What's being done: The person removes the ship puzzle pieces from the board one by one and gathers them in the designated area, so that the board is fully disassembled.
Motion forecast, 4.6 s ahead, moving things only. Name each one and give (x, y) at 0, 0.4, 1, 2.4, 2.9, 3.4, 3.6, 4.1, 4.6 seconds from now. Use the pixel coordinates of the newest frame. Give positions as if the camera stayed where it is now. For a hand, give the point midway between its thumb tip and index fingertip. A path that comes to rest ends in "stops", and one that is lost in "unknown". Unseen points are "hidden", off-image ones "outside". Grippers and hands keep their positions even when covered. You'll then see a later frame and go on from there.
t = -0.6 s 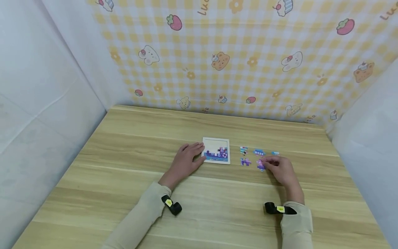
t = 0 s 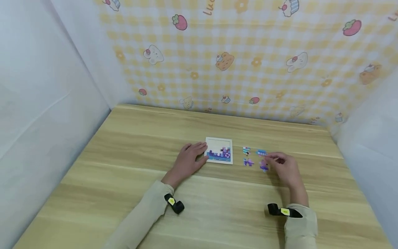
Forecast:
pink and purple puzzle piece: (226, 150) (226, 150) (224, 150) (226, 150) (225, 150) (226, 148) (234, 149) (273, 160) (280, 169)
right hand: (264, 158) (244, 151) (221, 151) (223, 150) (225, 149) (227, 147) (235, 147) (276, 159) (282, 168)

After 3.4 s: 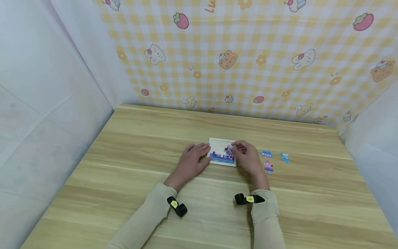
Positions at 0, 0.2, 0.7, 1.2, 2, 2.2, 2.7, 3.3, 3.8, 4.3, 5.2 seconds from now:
pink and purple puzzle piece: (229, 149) (237, 150) (278, 162) (286, 171) stops
right hand: (231, 148) (238, 148) (281, 160) (288, 170) (288, 169) (288, 168) (288, 169) (289, 161) (236, 146) (212, 151) (211, 156)

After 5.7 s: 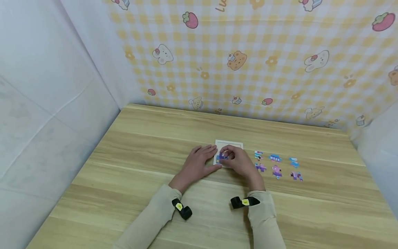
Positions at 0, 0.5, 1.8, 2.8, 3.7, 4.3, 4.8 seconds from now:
blue ship bow corner puzzle piece: (221, 158) (221, 158) (222, 157) (243, 163) (262, 182) stops
right hand: (218, 158) (219, 155) (219, 155) (245, 158) (262, 180) stops

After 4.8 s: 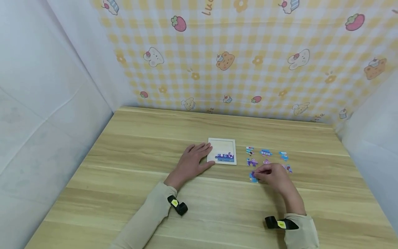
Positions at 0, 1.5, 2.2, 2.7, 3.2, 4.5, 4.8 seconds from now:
purple ship hull puzzle piece: (222, 157) (222, 157) (219, 159) (221, 158) (221, 157) (223, 155) (231, 157)
right hand: (253, 177) (242, 164) (217, 155) (216, 159) (217, 158) (223, 153) (234, 155)

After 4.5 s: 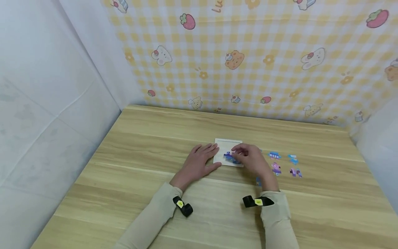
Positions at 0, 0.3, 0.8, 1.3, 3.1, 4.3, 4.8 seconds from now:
purple ship hull puzzle piece: (230, 156) (239, 160) (275, 180) (280, 185) hidden (280, 186) (280, 186)
right hand: (231, 154) (242, 158) (277, 177) (281, 184) unknown

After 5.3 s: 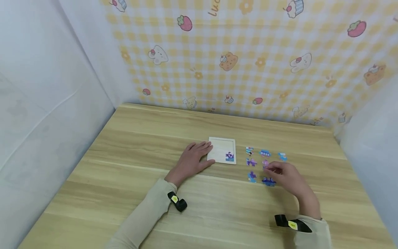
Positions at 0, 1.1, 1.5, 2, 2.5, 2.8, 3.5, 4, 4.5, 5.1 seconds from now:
corner puzzle piece with lifebuoy: (229, 157) (230, 159) (229, 158) (230, 157) (230, 158) (230, 157) (232, 157) (252, 160) (280, 171) (286, 182)
right hand: (263, 171) (227, 158) (227, 159) (228, 158) (229, 155) (230, 155) (233, 155) (255, 159) (282, 171) (288, 181)

